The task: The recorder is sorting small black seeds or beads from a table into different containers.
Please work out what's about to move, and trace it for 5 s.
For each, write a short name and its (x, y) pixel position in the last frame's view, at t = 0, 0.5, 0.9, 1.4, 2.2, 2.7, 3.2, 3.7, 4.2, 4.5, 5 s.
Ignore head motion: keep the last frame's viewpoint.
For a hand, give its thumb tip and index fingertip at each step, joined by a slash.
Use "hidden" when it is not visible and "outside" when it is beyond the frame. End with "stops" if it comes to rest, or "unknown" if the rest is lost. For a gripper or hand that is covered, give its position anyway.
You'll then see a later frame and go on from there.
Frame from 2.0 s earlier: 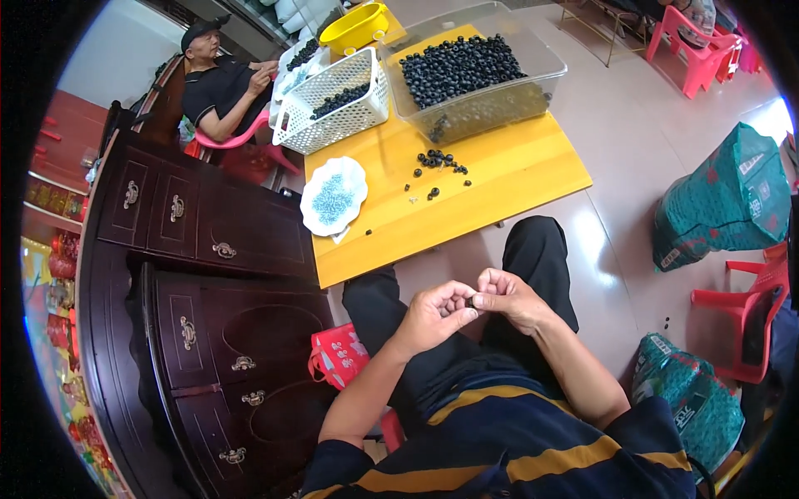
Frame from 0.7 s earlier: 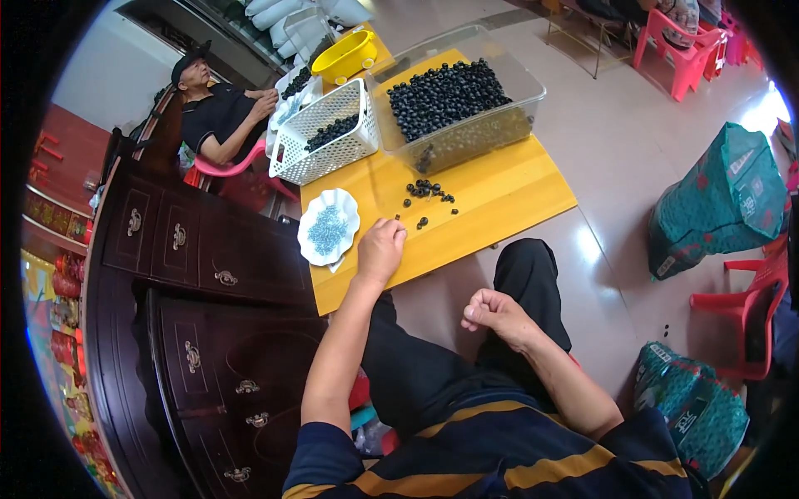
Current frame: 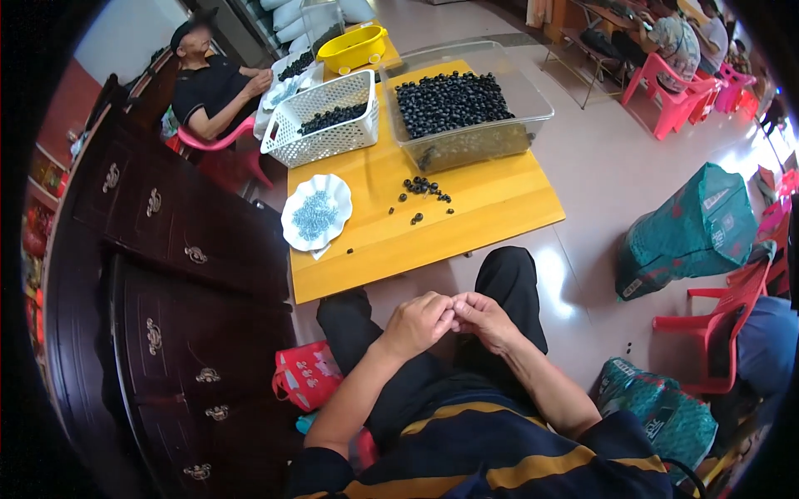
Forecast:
round black bead: (418, 217) (418, 217) (418, 217) (418, 217) (419, 214) (429, 257) (440, 308) (444, 311) (442, 327) (446, 308) (451, 300)
small black plug: (413, 222) (413, 222) (413, 222) (413, 222) (413, 222) (413, 222) (413, 222) (413, 222) (413, 222) (413, 222) (425, 259)
left hand: (451, 311)/(447, 308) (439, 321)/(436, 319) (427, 315)/(432, 321) (420, 308)/(426, 316) (422, 310)/(427, 318) (422, 310)/(428, 316) (435, 310)/(433, 305) (439, 314)/(436, 308) (429, 299)/(428, 294) (408, 228)/(401, 218) (415, 243)/(415, 240)
right hand: (460, 300)/(451, 307) (449, 315)/(445, 326) (439, 317)/(442, 314) (448, 211)/(451, 208) (432, 214)/(433, 206) (455, 233)/(459, 229) (453, 313)/(453, 302) (448, 318)/(445, 307) (446, 331)/(437, 326) (451, 309)/(442, 306) (456, 303)/(446, 299)

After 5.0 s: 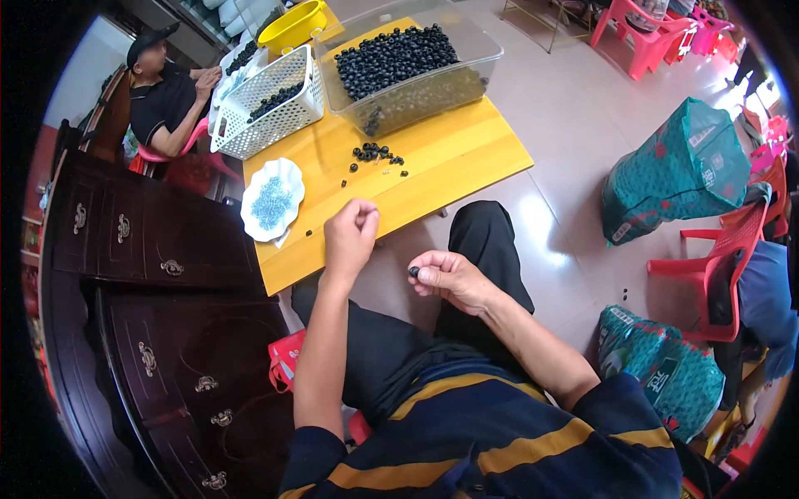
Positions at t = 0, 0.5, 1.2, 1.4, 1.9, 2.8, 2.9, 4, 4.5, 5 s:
round black bead: (413, 271) (410, 276) (409, 285) (411, 294) (413, 306) (380, 283) (371, 278) hidden hidden hidden
small black plug: (381, 229) (400, 276) hidden hidden hidden hidden hidden hidden hidden hidden
left hand: (372, 214)/(371, 211) (398, 281)/(400, 269) (399, 291)/(402, 280) (403, 300)/(404, 284) (416, 315)/(415, 301) (385, 292)/(388, 281) (375, 287)/(378, 274) (353, 172)/(348, 169) (422, 273)/(423, 260) (383, 181)/(380, 169)
right hand: (421, 272)/(411, 269) (418, 276)/(408, 273) (416, 283)/(406, 284) (418, 288)/(407, 291) (418, 301)/(411, 309) (405, 288)/(401, 301) (406, 290)/(401, 303) (408, 291)/(405, 296) (431, 257)/(416, 263) (430, 258)/(419, 263)

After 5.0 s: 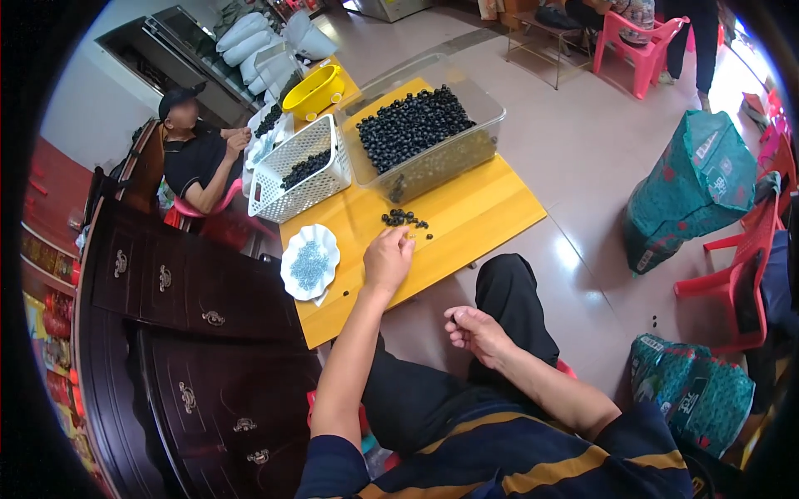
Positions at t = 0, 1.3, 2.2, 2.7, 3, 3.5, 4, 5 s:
round black bead: hidden (448, 321) (446, 327) (445, 330) (445, 329) (444, 329) (440, 336) (435, 353)
small black plug: (346, 293) (346, 293) (346, 293) (346, 293) (362, 302) (394, 319) (433, 338) hidden
left hand: (413, 243)/(409, 232) (440, 327)/(440, 321) (441, 338)/(444, 325) (351, 294)/(344, 282) (351, 294)/(349, 286) (399, 322)/(400, 318) (436, 341)/(429, 334) (439, 363)/(436, 343)
right hand: (459, 311)/(449, 316) (457, 322)/(448, 313) (451, 326)/(440, 323) (453, 328)/(444, 323) (453, 326)/(444, 322) (452, 327)/(443, 323) (448, 333)/(439, 329) (440, 349)/(438, 338)

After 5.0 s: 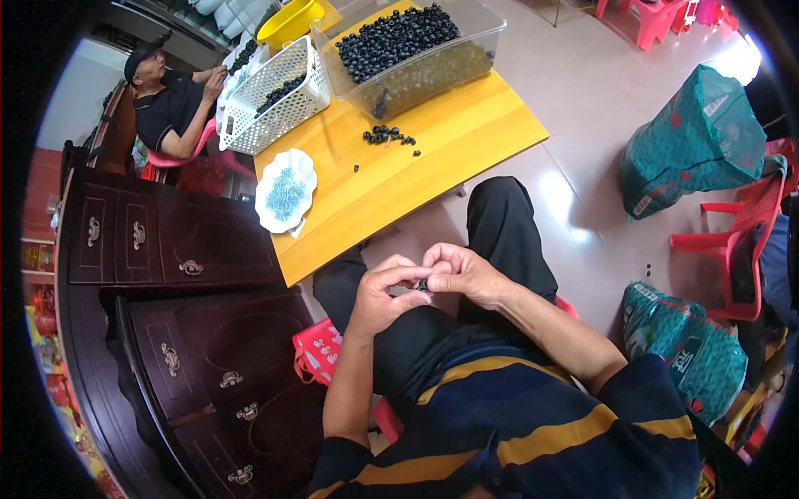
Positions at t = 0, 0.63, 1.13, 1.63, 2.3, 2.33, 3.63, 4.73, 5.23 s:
round black bead: (423, 284) (426, 296) (424, 306) (423, 301) (422, 290) (422, 289) (421, 292) hidden hidden
left hand: (428, 297)/(424, 273) (437, 308)/(424, 295) (437, 317)/(426, 305) (428, 312)/(423, 297) (426, 296)/(427, 288) (426, 295)/(426, 287) (419, 298)/(424, 286) (358, 231)/(360, 221) (354, 153)/(354, 146)
right hand: (429, 280)/(426, 268) (430, 293)/(435, 283) (428, 304)/(430, 292) (429, 296)/(432, 288) (430, 287)/(437, 284) (430, 286)/(437, 283) (429, 293)/(432, 287) (428, 282)/(429, 288) (430, 274)/(430, 279)

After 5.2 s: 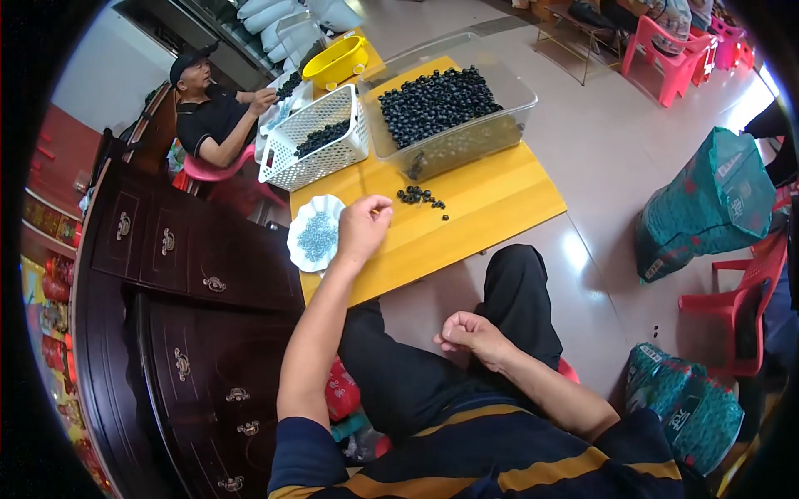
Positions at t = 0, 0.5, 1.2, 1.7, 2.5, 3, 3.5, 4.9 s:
round black bead: hidden (403, 206) (432, 264) (456, 311) (456, 308) (458, 308) (452, 311) (458, 308)
left hand: (388, 210)/(388, 203) (402, 210)/(401, 205) (460, 310)/(462, 302) (419, 217)/(415, 210) (423, 206)/(421, 206) (425, 250)/(421, 250) (436, 315)/(436, 307) (401, 263)/(397, 254)
right hand: (446, 329)/(445, 334) (444, 330)/(444, 332) (467, 303)/(455, 308) (463, 310)/(456, 303) (462, 308)/(455, 303) (464, 307)/(457, 301) (458, 313)/(452, 305) (467, 308)/(458, 301)

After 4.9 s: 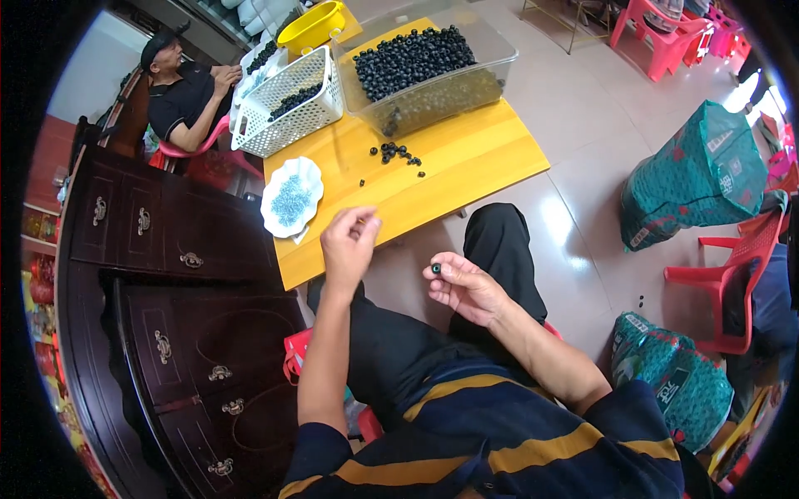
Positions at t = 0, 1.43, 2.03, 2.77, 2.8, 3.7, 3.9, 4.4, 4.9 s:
round black bead: (436, 267) (459, 256) (425, 277) (370, 326) (369, 330) (360, 345) (360, 347) (370, 340) (369, 351)
small black plug: (362, 182) hidden hidden (330, 352) (330, 355) hidden hidden hidden hidden
left hand: (375, 222)/(371, 213) (482, 297)/(480, 288) (456, 312)/(449, 312) (352, 346)/(343, 346) (353, 348)/(343, 348) (364, 352)/(348, 350) (361, 355)/(347, 353) (372, 350)/(359, 349) (377, 359)/(364, 344)
right hand: (446, 266)/(436, 260) (466, 255)/(457, 255) (431, 279)/(425, 270) (372, 321)/(368, 319) (370, 324)/(366, 322) (368, 340)/(364, 334) (368, 345)/(367, 337) (375, 333)/(372, 329) (374, 348)/(376, 334)

